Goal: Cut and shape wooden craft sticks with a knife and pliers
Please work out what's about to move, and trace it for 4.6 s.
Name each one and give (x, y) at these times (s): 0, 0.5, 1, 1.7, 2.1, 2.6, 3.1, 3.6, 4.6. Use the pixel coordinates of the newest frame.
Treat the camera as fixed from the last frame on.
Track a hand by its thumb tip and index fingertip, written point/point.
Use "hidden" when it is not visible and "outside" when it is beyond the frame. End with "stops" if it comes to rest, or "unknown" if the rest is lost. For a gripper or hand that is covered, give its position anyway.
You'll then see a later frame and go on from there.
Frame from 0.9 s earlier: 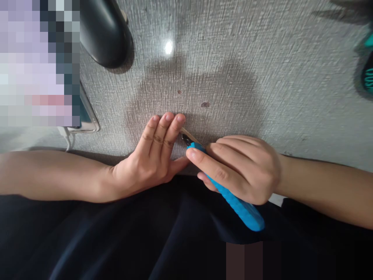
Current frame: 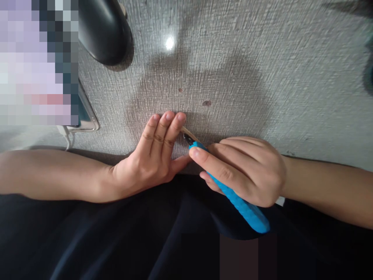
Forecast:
blue utility knife: (228, 189) (230, 190) (231, 190) (233, 192) (234, 192) (235, 189) (277, 188) (304, 185) (288, 177)
left hand: (183, 161)/(195, 132) (182, 160)/(194, 132) (182, 161)/(192, 131) (180, 157)/(197, 129) (178, 156)/(197, 130) (183, 158)/(208, 134) (175, 164)/(214, 146) (175, 166)/(208, 145) (174, 167)/(207, 144)
right hand: (203, 169)/(189, 151) (204, 170)/(189, 152) (205, 171)/(189, 154) (207, 172)/(191, 155) (208, 171)/(192, 154) (194, 172)/(190, 157) (199, 157)/(202, 137) (210, 147)/(207, 136) (201, 145)/(209, 141)

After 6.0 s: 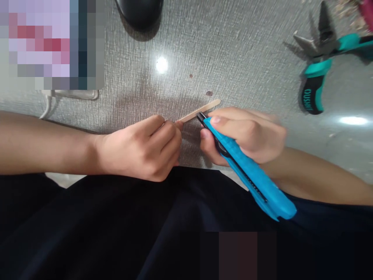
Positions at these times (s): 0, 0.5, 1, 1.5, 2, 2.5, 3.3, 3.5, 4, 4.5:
blue utility knife: hidden (243, 168) (297, 157) outside outside (351, 40) outside outside (363, 88) (296, 110)
wooden craft stick: (191, 116) (192, 115) (198, 129) (189, 123) (223, 74) outside (335, 41) (339, 37) (283, 34) (267, 57)
left hand: (179, 155)/(168, 141) (179, 154)/(171, 145) (192, 138)/(190, 122) (182, 129)/(179, 119) (196, 79)/(206, 77) outside (348, 42)/(267, 62) unknown

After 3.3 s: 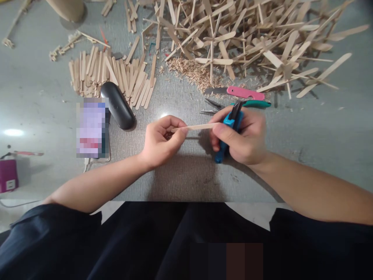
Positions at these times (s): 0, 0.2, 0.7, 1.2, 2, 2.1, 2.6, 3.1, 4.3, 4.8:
blue utility knife: (228, 131) (227, 135) (215, 142) (216, 150) (216, 152) (216, 153) (217, 154) (217, 161) (219, 154) (217, 159)
wooden craft stick: (195, 128) (192, 128) (181, 125) (190, 128) (190, 128) (190, 128) (191, 128) (191, 133) (193, 130) (191, 134)
left hand: (198, 128)/(183, 134) (200, 124)/(184, 132) (193, 123)/(188, 130) (194, 132)/(195, 134) (196, 133)/(193, 139) (195, 133)/(192, 139) (197, 133)/(193, 139) (193, 138)/(187, 148) (206, 133)/(191, 143) (194, 138)/(189, 148)
right hand: (202, 130)/(213, 133) (197, 133)/(212, 140) (211, 123)/(204, 136) (194, 136)/(197, 145) (194, 135)/(194, 142) (195, 135)/(195, 142) (195, 135)/(203, 145) (192, 139)/(206, 151) (192, 137)/(205, 151) (192, 139)/(209, 150)

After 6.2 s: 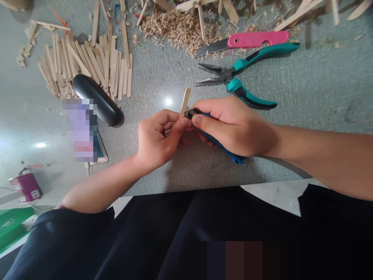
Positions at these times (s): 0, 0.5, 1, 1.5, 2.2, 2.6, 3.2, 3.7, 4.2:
blue utility knife: (216, 138) (218, 140) (218, 138) (216, 138) (216, 138) (217, 139) (224, 150) (224, 148) (221, 141)
wooden craft stick: (182, 112) (184, 114) (183, 113) (182, 114) (182, 115) (183, 116) (186, 121) (185, 119) (185, 114)
left hand: (196, 117)/(186, 129) (194, 119)/(185, 134) (198, 118)/(186, 131) (200, 118)/(187, 128) (198, 118)/(183, 126) (194, 117)/(184, 127) (187, 127)/(183, 135) (191, 121)/(183, 134) (194, 118)/(185, 132)
right hand: (188, 120)/(199, 134) (188, 122)/(205, 135) (186, 123)/(201, 136) (187, 121)/(197, 134) (186, 121)/(198, 133) (187, 121)/(201, 133) (192, 125)/(208, 136) (188, 123)/(209, 134) (179, 121)/(197, 137)

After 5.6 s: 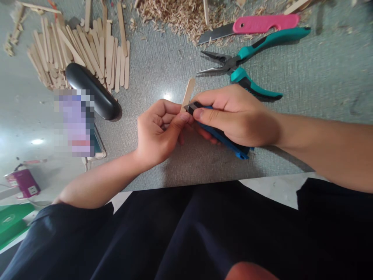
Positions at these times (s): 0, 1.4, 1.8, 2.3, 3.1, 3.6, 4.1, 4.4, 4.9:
blue utility knife: (220, 131) (216, 131) (216, 133) (220, 138) (218, 137) (219, 131) (218, 132) (219, 134) (223, 144)
left hand: (203, 109)/(183, 120) (195, 105)/(182, 112) (196, 113)/(187, 115) (192, 113)/(188, 117) (199, 109)/(185, 115) (200, 110)/(185, 115) (198, 109)/(184, 113) (200, 110)/(185, 115) (191, 117)/(184, 124)
right hand: (185, 116)/(200, 132) (187, 112)/(197, 127) (189, 111)/(201, 126) (191, 114)/(205, 124) (185, 114)/(196, 126) (185, 113)/(196, 130) (186, 113)/(194, 127) (186, 114)/(198, 128) (191, 118)/(209, 129)

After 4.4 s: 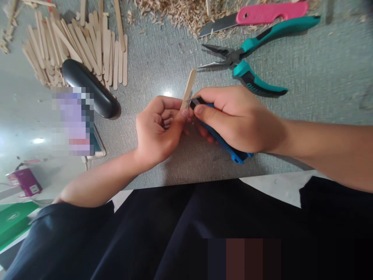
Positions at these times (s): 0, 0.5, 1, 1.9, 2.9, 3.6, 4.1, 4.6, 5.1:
blue utility knife: (220, 131) (224, 142) (232, 144) (227, 130) (224, 127) stops
wooden craft stick: (186, 100) (189, 106) (189, 107) (187, 99) (188, 98) (188, 96) (186, 96) (183, 96) (183, 99)
left hand: (201, 107)/(185, 112) (191, 114)/(184, 121) (189, 117)/(185, 124) (197, 108)/(185, 114) (202, 107)/(187, 112) (200, 106)/(187, 105) (193, 109)/(180, 95) (196, 105)/(185, 105) (197, 107)/(183, 114)
right hand: (187, 111)/(198, 125) (192, 115)/(210, 127) (191, 117)/(205, 128) (181, 113)/(200, 125) (185, 111)/(198, 126) (189, 108)/(201, 123) (188, 111)/(195, 125) (188, 108)/(198, 123) (188, 110)/(200, 123)

